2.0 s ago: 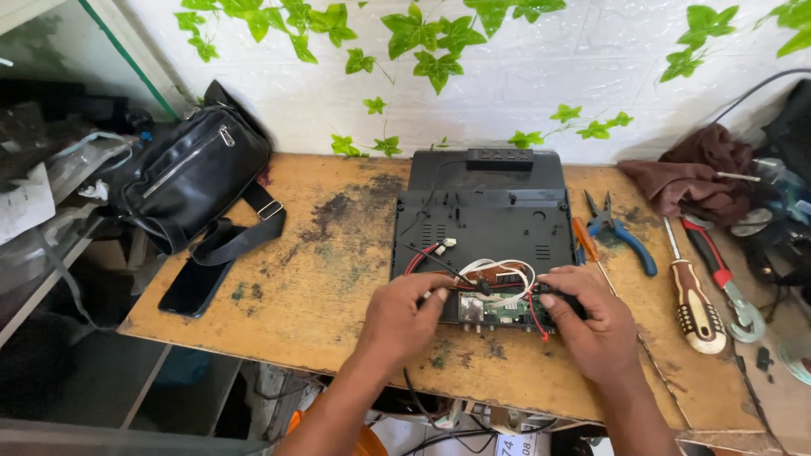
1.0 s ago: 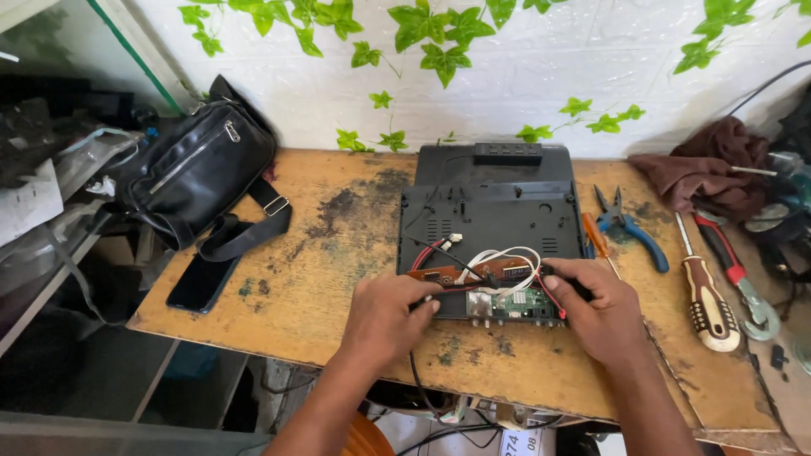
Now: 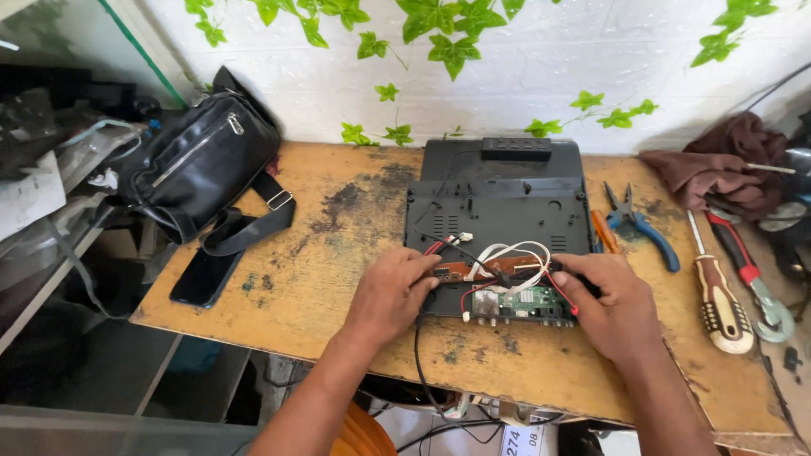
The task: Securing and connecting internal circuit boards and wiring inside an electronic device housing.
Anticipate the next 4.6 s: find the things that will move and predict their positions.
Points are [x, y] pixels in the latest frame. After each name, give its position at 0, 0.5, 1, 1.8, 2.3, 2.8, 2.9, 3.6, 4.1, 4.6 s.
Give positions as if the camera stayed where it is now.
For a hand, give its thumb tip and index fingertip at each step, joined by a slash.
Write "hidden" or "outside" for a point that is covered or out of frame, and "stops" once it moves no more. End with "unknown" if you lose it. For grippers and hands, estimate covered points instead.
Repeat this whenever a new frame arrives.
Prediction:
long brown circuit board: [485, 269] [488, 261] [487, 254] stops
red and black wire with connectors: [513, 281] [520, 270] [530, 269] [550, 260] [555, 223] [565, 237] [568, 241] [578, 260] [576, 279] [576, 279]
right hand: [560, 277]/[553, 260] [587, 279]/[577, 263] [560, 290]/[539, 267] [564, 291]/[559, 260] [571, 261]/[569, 240] [582, 273]/[570, 247] [573, 293]/[569, 245] [566, 292]/[560, 274] [567, 307]/[570, 285] [538, 326]/[540, 316]

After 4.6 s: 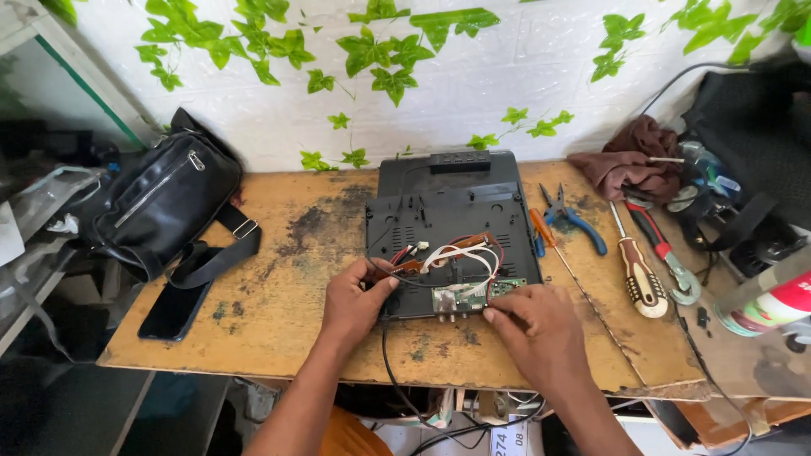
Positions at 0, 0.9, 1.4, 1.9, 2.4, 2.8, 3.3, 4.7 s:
left hand: [392, 279]/[391, 273] [391, 278]/[391, 269] [394, 278]/[383, 255] [475, 294]/[476, 275] [488, 293]/[481, 279] [493, 292]/[490, 285] [468, 284]/[478, 276] [470, 282]/[474, 274]
right hand: [489, 314]/[491, 306] [489, 323]/[497, 317] [514, 287]/[513, 281] [506, 282]/[503, 270] stops

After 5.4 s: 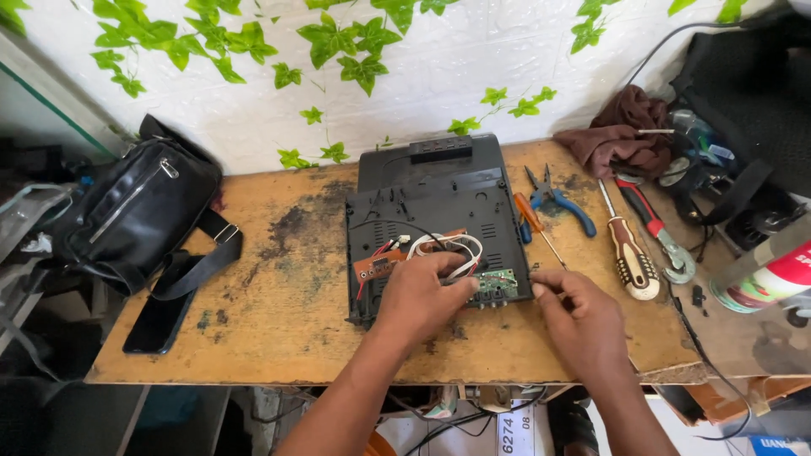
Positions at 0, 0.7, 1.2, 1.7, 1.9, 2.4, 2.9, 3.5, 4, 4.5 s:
long brown circuit board: [408, 253] [408, 253] [408, 253] [418, 251] [418, 252] [423, 249] [430, 247] [417, 251] stops
green circuit board with ports: [482, 286] [479, 286] [479, 287] [462, 292] stops
red and black wire with connectors: [479, 258] [479, 258] [479, 258] [479, 258] [479, 258] [479, 258] [484, 205] [483, 199] [470, 239] [466, 269]
left hand: [477, 279]/[464, 257] [462, 271]/[464, 259] [447, 290]/[450, 270] [347, 265]/[344, 251] [348, 273]/[359, 255] [357, 276]/[365, 265] [359, 276]/[367, 264] [357, 275]/[367, 265] [353, 275]/[361, 260] [354, 275]/[362, 261]
right hand: [539, 290]/[535, 276] [536, 294]/[529, 283] [538, 292]/[532, 281] [491, 242]/[486, 234] [478, 236]/[468, 234] [477, 227]/[466, 218] [495, 224]/[491, 216] [496, 220]/[499, 216] [494, 227]/[482, 219] [489, 268]/[464, 262]

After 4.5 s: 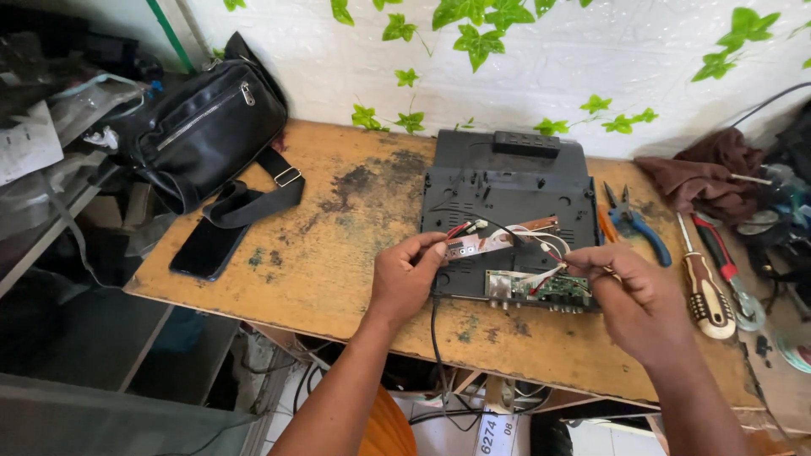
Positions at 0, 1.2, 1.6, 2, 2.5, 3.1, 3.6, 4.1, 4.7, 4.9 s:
red and black wire with connectors: [583, 266] [595, 236] [592, 239] [595, 236] [589, 226] [594, 230] [584, 219] [578, 227] [583, 248] [587, 259]
right hand: [594, 271]/[569, 259] [576, 287]/[568, 279] [575, 286]/[566, 280] [576, 292]/[567, 284] [556, 291]/[549, 274] [591, 288]/[587, 281] [587, 308]/[583, 299] [575, 311]/[565, 292] [589, 308]/[593, 279] [587, 311]/[593, 283]

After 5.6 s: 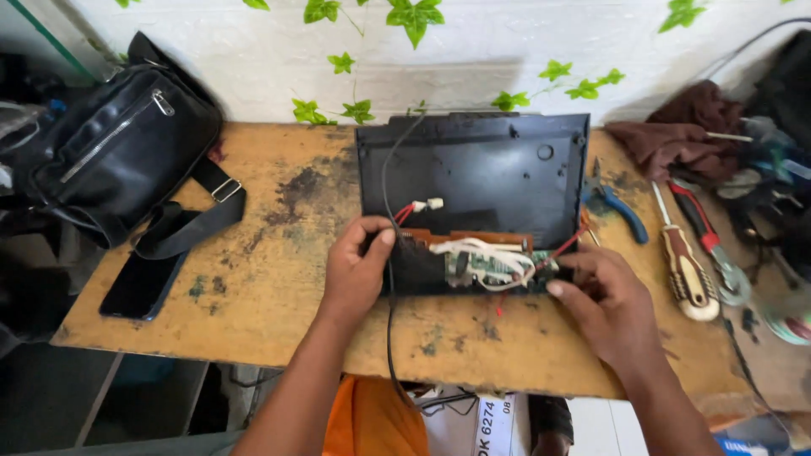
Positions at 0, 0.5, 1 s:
red and black wire with connectors: [558, 252] [549, 231] [543, 238]
right hand: [555, 287]/[563, 263] [557, 310]/[555, 301] [503, 341]/[503, 304]

